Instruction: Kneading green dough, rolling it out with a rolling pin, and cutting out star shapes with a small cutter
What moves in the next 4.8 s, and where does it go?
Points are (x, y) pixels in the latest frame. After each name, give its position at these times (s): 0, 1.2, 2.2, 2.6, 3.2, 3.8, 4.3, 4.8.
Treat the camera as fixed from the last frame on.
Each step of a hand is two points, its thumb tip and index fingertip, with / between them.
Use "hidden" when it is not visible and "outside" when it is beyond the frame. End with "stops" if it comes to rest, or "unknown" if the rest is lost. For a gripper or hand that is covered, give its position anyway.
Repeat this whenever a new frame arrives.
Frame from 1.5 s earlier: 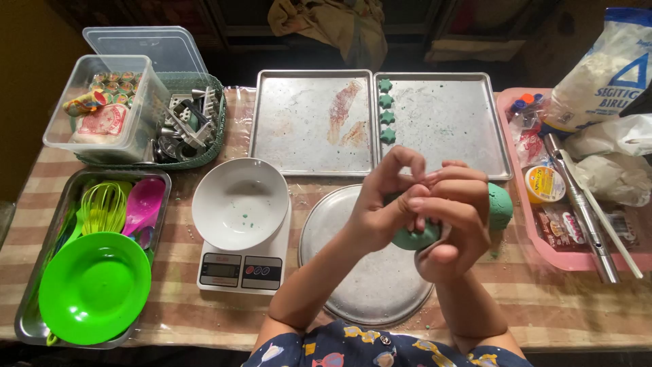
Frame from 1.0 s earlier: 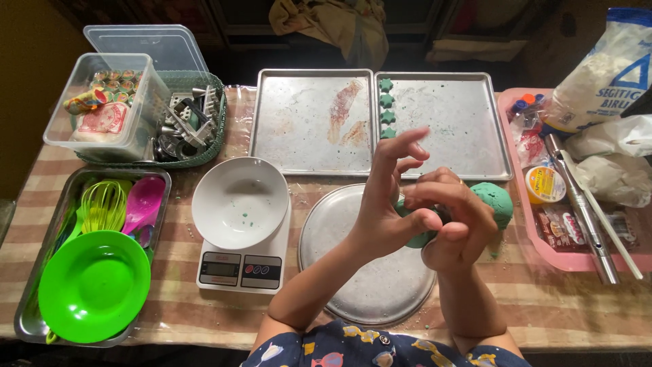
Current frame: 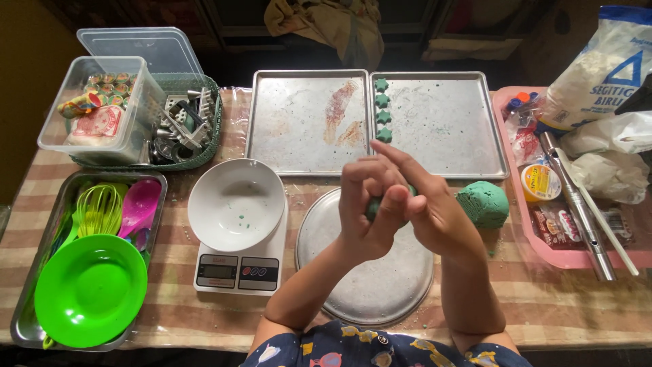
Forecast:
small smooth piece of green dough: (389, 202) (425, 209) (398, 194) (403, 178) (402, 164) (400, 161) (399, 159) (419, 168)
left hand: (401, 190)/(390, 189) (417, 162)/(451, 151) (414, 184)/(418, 151) (396, 182)/(408, 124) (347, 159)/(379, 97) (360, 124)/(395, 112) (368, 136)/(377, 127) (420, 211)/(399, 121)
right hand: (421, 205)/(374, 137) (463, 161)/(424, 206) (458, 171)/(434, 109) (416, 175)/(409, 120) (368, 186)/(392, 114) (373, 152)/(367, 116) (386, 159)/(400, 99) (421, 203)/(425, 121)

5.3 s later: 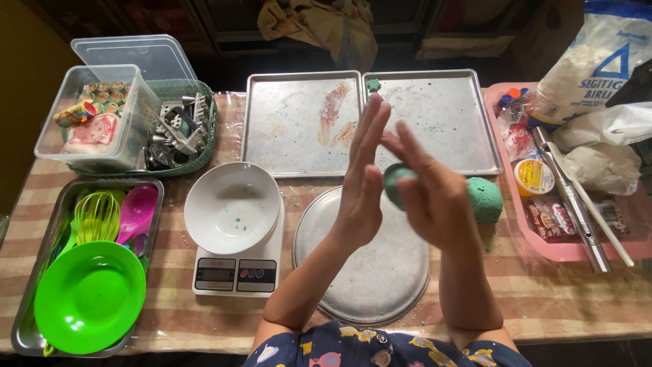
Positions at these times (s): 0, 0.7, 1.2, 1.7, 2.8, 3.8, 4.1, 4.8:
small smooth piece of green dough: (400, 186) (396, 186) (393, 197) (400, 204) (427, 229) (377, 228) (369, 228) (374, 228)
left hand: (371, 170)/(387, 106) (384, 165)/(394, 128) (349, 221)/(355, 107) (427, 212)/(440, 170) (469, 254)/(461, 224) (343, 256)/(336, 213) stops
right hand: (401, 181)/(399, 126) (410, 212)/(409, 113) (364, 226)/(367, 144) (429, 184)/(466, 118) (495, 261)/(569, 188) (359, 223)/(346, 204) (341, 212)/(336, 187) (374, 177)/(360, 155)

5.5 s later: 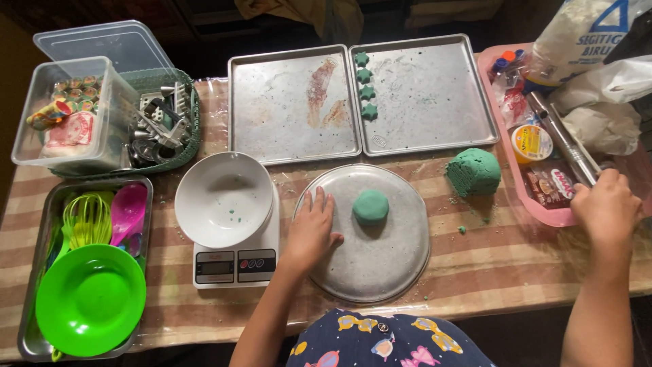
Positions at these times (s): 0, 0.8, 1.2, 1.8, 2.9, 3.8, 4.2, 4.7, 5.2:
steel rolling pin: (573, 153) (397, 184) (371, 198) (377, 202) (378, 203) (377, 207) (377, 219) (376, 231) (412, 207)
left hand: (341, 237)/(330, 195) (347, 194)/(334, 173) (346, 207)/(339, 194) (347, 189)/(341, 180) (346, 190)/(337, 168) (344, 196)/(341, 176) (349, 214)/(339, 188) (349, 240)/(346, 221) (361, 206)/(368, 198)
right hand: (580, 186)/(605, 184) (448, 203)/(440, 184) (412, 209)/(413, 194) (405, 186)/(404, 172) (404, 184)/(413, 193) (404, 189)/(398, 178) (405, 209)/(399, 188) (409, 240)/(408, 212) (449, 224)/(441, 201)

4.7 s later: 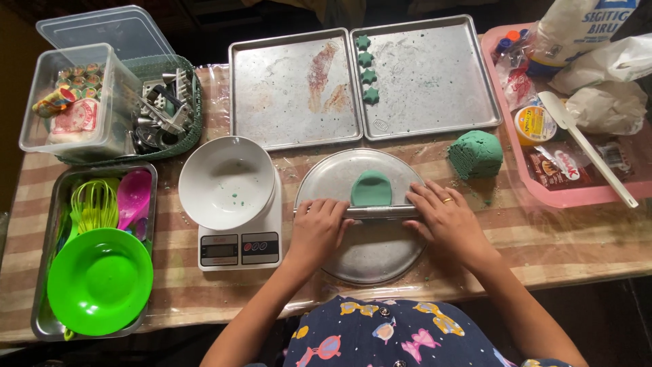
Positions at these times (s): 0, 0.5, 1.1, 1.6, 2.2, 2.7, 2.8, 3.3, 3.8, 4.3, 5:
steel rolling pin: (376, 212) (410, 186) (419, 163) (408, 171) (390, 173) (376, 186) (375, 186) (375, 189) (372, 203) (372, 217) (373, 198)
left hand: (350, 223)/(346, 205) (360, 187)/(367, 178) (376, 194)/(378, 176) (376, 208)/(377, 211) (365, 201)/(370, 198) (345, 193)/(336, 185) (345, 184)/(334, 186) (343, 174)/(337, 152) (346, 198)/(338, 173) (351, 227)/(341, 197) (346, 183)/(331, 164)
right hand: (410, 222)/(408, 195) (448, 206)/(441, 182) (458, 186)/(456, 167) (448, 192)/(446, 172) (431, 192)/(428, 173) (407, 194)/(398, 176) (402, 190)/(399, 178) (396, 170)/(396, 153) (399, 196)/(398, 170) (402, 223)/(402, 189) (400, 183)/(393, 171)

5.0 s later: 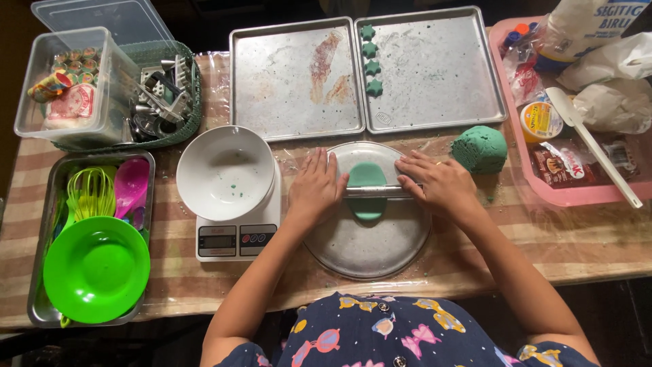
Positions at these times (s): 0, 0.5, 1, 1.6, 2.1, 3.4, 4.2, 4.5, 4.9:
small smooth piece of green dough: (366, 191) (366, 191) (366, 189) (366, 189) (366, 187) (370, 194) (369, 194) (383, 180) (368, 189)
steel rolling pin: (375, 192) (374, 176) (374, 166) (374, 175) (373, 192) (415, 181) (427, 174) (429, 173) (430, 166)
left hand: (347, 177)/(333, 157) (339, 147)/(327, 160) (334, 130)/(323, 142) (351, 154)/(340, 133) (349, 196)/(341, 168) (370, 173)/(376, 157) (369, 172)/(365, 163) (381, 170)/(383, 159) (370, 226)/(369, 229)
right hand: (402, 178)/(395, 165) (400, 153)/(408, 162) (399, 131)/(414, 142) (399, 147)/(401, 136) (402, 185)/(402, 160) (454, 219)/(453, 194) (461, 212)/(458, 183) (462, 211)/(458, 182) (462, 204)/(459, 177)

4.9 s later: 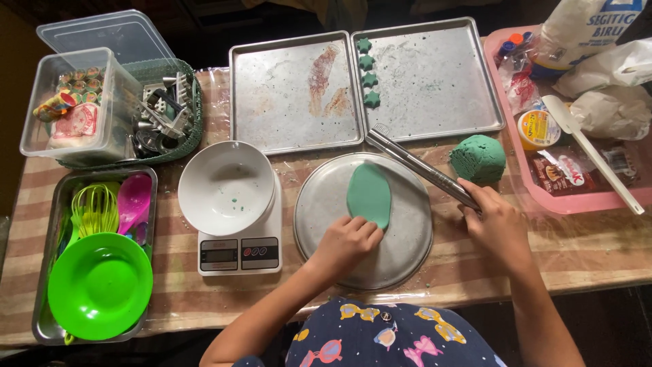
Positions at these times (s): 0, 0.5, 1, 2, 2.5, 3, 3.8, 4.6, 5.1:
steel rolling pin: (430, 173) (392, 183) (382, 179) (383, 192) (380, 211) (379, 228) (378, 209) (377, 182) (375, 164)
left hand: (371, 235)/(370, 238) (340, 197)/(340, 177) (340, 153)/(340, 143) (348, 172)/(343, 145) (347, 201)/(341, 172) (352, 239)/(344, 205) (353, 199)/(340, 172) (350, 151)/(352, 132) (338, 119)/(341, 111)
right hand: (463, 211)/(460, 183) (416, 193)/(406, 173) (403, 152)/(401, 140) (401, 168)/(400, 145) (404, 203)/(403, 173) (410, 234)/(408, 200) (397, 215)/(392, 174) (382, 166)/(377, 142) (380, 130)/(385, 108)

